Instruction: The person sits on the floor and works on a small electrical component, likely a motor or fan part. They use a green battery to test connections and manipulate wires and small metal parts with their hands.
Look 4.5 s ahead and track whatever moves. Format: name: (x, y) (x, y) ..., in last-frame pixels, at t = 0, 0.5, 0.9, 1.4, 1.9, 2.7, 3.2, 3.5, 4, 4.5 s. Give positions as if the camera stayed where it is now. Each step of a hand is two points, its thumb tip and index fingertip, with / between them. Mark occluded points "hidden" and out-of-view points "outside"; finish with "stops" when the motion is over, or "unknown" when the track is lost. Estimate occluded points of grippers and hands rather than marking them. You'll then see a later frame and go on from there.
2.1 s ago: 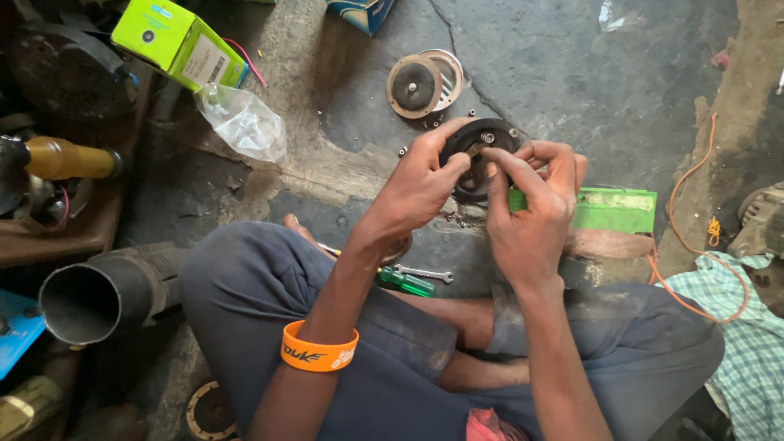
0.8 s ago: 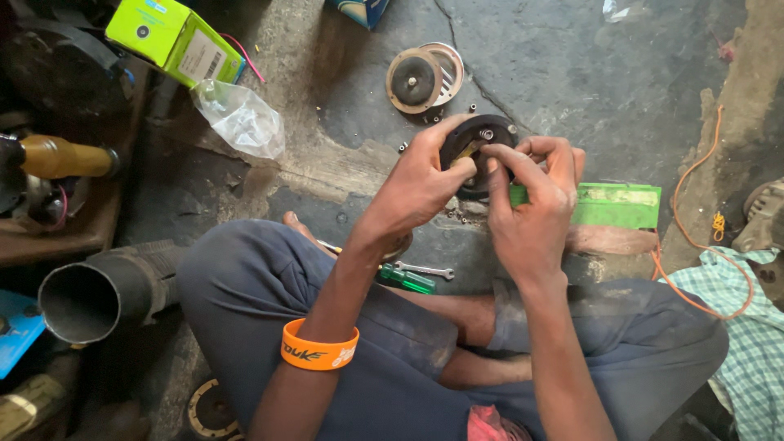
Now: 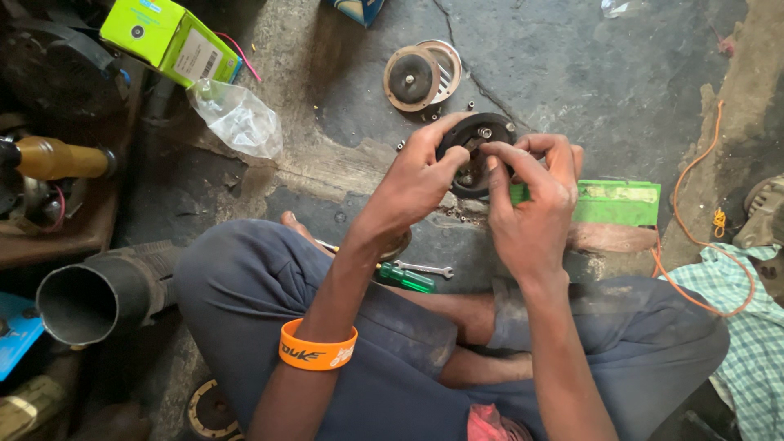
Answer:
black round horn housing: (480, 153) (460, 141) (378, 96) (365, 85) (424, 137) (484, 178) stops
small flat metal contact strip: hidden hidden (419, 168) (442, 180) (474, 197) (483, 172) (482, 169) (483, 168) (477, 161) (473, 169)
left hand: (467, 152)/(488, 128) (447, 121)/(463, 105) (347, 79)/(370, 74) (324, 64)/(352, 60) (389, 107)/(410, 102) (472, 168)/(497, 150) (482, 181)/(497, 152) (480, 183)/(497, 152) (474, 174)/(491, 148) (471, 164)/(488, 161)
right hand: (491, 164)/(488, 146) (509, 155)/(504, 139) (466, 168)/(462, 152) (423, 182)/(427, 166) (493, 189)/(499, 159) (498, 171)/(507, 154) (495, 171)/(505, 154) (496, 169)/(508, 159) (507, 174)/(520, 166) (493, 186)/(499, 176)

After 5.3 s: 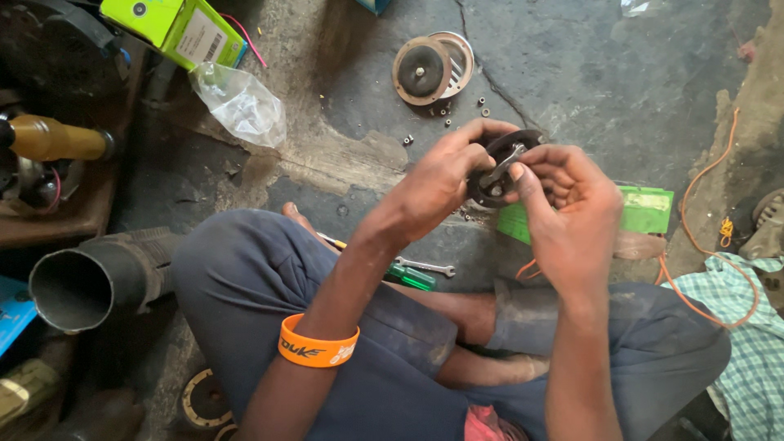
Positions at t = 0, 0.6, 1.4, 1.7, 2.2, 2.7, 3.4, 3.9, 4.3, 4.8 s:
black round horn housing: (505, 168) (509, 167) (507, 162) (507, 164) (509, 169) (504, 171) (501, 185) (491, 161) (495, 157) (503, 166)
small flat metal contact strip: (502, 167) (511, 162) (512, 161) (512, 160) (512, 165) (507, 168) (500, 176) (497, 252) (459, 259) (448, 254)
left hand: (483, 166)/(514, 146) (495, 170)/(523, 140) (511, 177)/(525, 137) (509, 177)/(522, 137) (500, 164)/(519, 142) (500, 157)/(509, 143) (499, 171)/(516, 160) (475, 150)/(490, 135) (486, 160)/(502, 134) (494, 168)/(509, 137)
right hand: (517, 168)/(523, 156) (519, 164)/(532, 152) (521, 169)/(532, 155) (524, 167)/(537, 151) (526, 166)/(546, 146) (521, 170)/(528, 150) (518, 172)/(521, 156) (501, 244)/(496, 231) (466, 266)/(454, 257) (453, 259)/(445, 254)

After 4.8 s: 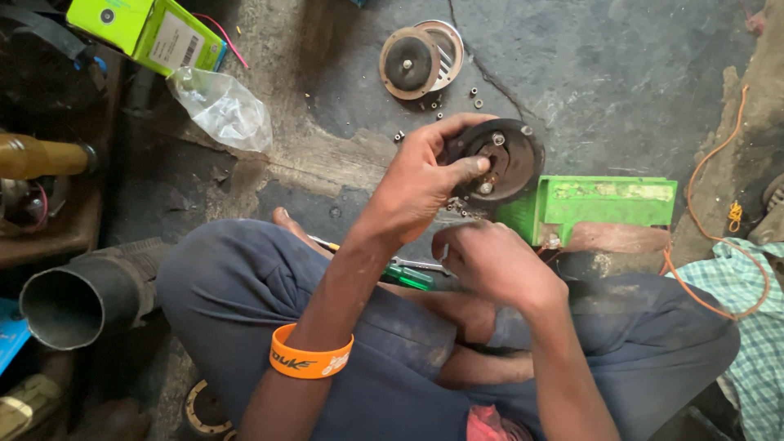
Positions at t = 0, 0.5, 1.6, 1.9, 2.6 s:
small flat metal contact strip: (443, 252) (438, 249) (438, 248) (440, 249) (508, 272)
right hand: (448, 257)/(440, 252) (443, 254)/(436, 250) (443, 250)/(437, 250) (444, 251)/(437, 251) (517, 270)/(509, 251)

